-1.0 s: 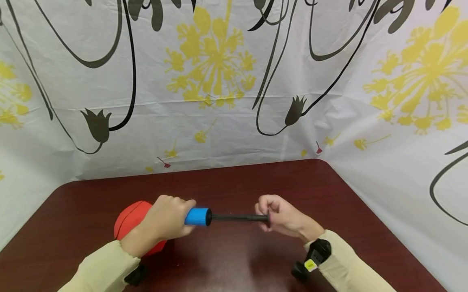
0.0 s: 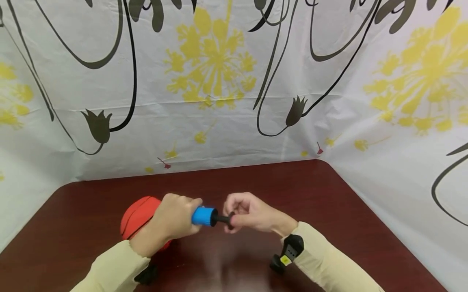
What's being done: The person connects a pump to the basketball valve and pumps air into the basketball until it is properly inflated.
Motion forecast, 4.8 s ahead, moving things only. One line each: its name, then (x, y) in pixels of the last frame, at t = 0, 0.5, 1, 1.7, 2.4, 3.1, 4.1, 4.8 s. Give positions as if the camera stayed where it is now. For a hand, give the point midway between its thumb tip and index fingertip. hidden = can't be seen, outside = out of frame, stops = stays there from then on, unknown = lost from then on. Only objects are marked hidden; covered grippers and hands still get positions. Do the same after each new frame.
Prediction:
blue and black hand pump: (203, 216) (188, 212) (199, 217) (202, 221) (197, 218) (197, 212) (205, 218) (197, 215)
small red basketball: (143, 221) (132, 226) (146, 222) (145, 221) (139, 223) (141, 219) (143, 220) (136, 219)
left hand: (201, 215) (190, 213) (200, 217) (200, 220) (197, 218) (196, 214) (201, 219) (196, 217)
right hand: (238, 217) (263, 212) (231, 219) (235, 226) (250, 222) (268, 215) (245, 222) (262, 219)

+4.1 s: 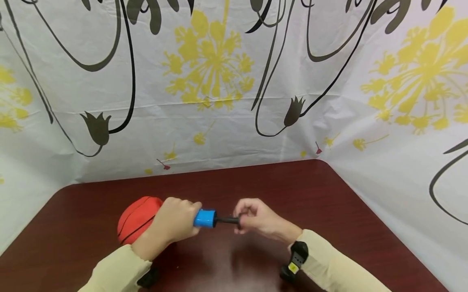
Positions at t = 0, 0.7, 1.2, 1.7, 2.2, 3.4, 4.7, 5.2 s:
blue and black hand pump: (204, 218) (196, 215) (204, 221) (205, 218) (195, 215) (201, 211) (190, 216) (207, 222)
small red basketball: (142, 221) (135, 219) (148, 220) (149, 212) (142, 219) (147, 214) (134, 215) (155, 208)
left hand: (200, 219) (195, 217) (201, 220) (202, 217) (195, 217) (200, 210) (190, 216) (205, 222)
right hand: (243, 221) (260, 219) (247, 224) (235, 223) (269, 219) (232, 212) (264, 225) (238, 234)

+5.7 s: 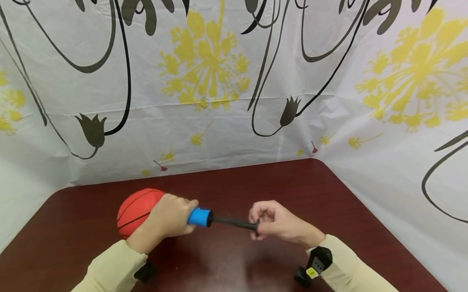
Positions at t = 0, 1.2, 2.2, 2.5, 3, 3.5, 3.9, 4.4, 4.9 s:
small red basketball: (142, 215) (149, 213) (135, 221) (146, 216) (135, 222) (145, 220) (139, 217) (147, 212) (150, 212)
right hand: (260, 226) (235, 227) unknown

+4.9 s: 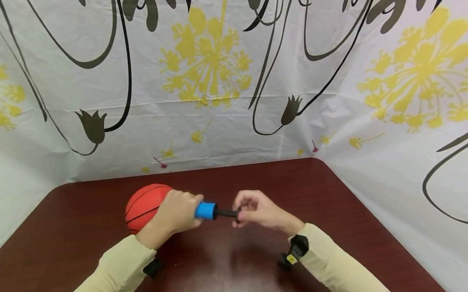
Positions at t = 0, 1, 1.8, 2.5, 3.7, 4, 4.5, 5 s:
blue and black hand pump: (205, 210) (209, 221) (205, 222) (208, 218) (194, 213) (203, 217) (204, 220) (204, 215)
small red basketball: (150, 209) (158, 212) (156, 214) (150, 213) (136, 224) (140, 219) (144, 227) (140, 222)
left hand: (201, 212) (208, 221) (205, 221) (203, 218) (196, 215) (201, 219) (204, 220) (201, 216)
right hand: (243, 216) (239, 228) (236, 229) (238, 225) (260, 215) (248, 221) (257, 223) (238, 217)

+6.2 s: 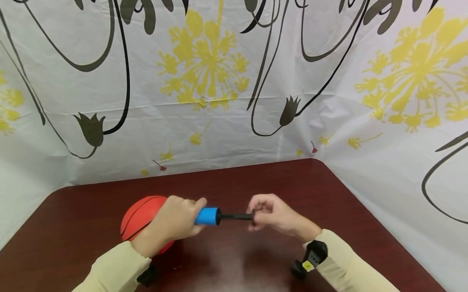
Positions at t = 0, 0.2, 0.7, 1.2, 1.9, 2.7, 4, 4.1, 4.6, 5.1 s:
blue and black hand pump: (207, 216) (198, 218) (209, 221) (203, 219) (198, 214) (195, 215) (214, 224) (213, 222) (211, 223) (202, 216)
small red basketball: (146, 222) (134, 225) (152, 221) (141, 224) (138, 220) (130, 217) (156, 216) (152, 217) (152, 222) (142, 226)
left hand: (207, 217) (200, 218) (209, 220) (205, 219) (201, 215) (196, 215) (211, 220) (210, 219) (210, 220) (205, 217)
right hand: (256, 217) (267, 216) (242, 221) (252, 216) (269, 217) (265, 222) (245, 230) (251, 228) (253, 230) (275, 219)

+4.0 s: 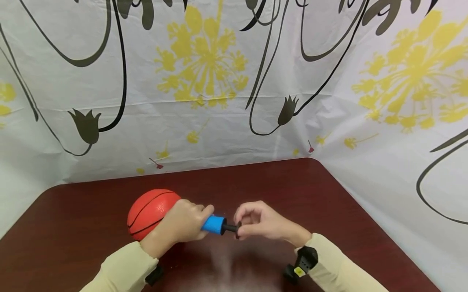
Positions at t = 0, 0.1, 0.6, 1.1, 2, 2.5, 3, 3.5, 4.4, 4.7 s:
blue and black hand pump: (213, 224) (212, 222) (209, 222) (201, 216) (197, 211) (210, 216) (213, 220) (197, 214) (199, 213) (207, 216)
small red basketball: (154, 216) (150, 217) (149, 222) (140, 225) (131, 219) (149, 218) (153, 218) (139, 218) (137, 211) (151, 223)
left hand: (210, 220) (209, 218) (209, 220) (204, 217) (198, 212) (208, 214) (211, 218) (200, 214) (200, 212) (207, 216)
right hand: (244, 229) (250, 228) (252, 229) (274, 219) (266, 216) (248, 220) (246, 222) (270, 219) (270, 217) (236, 218)

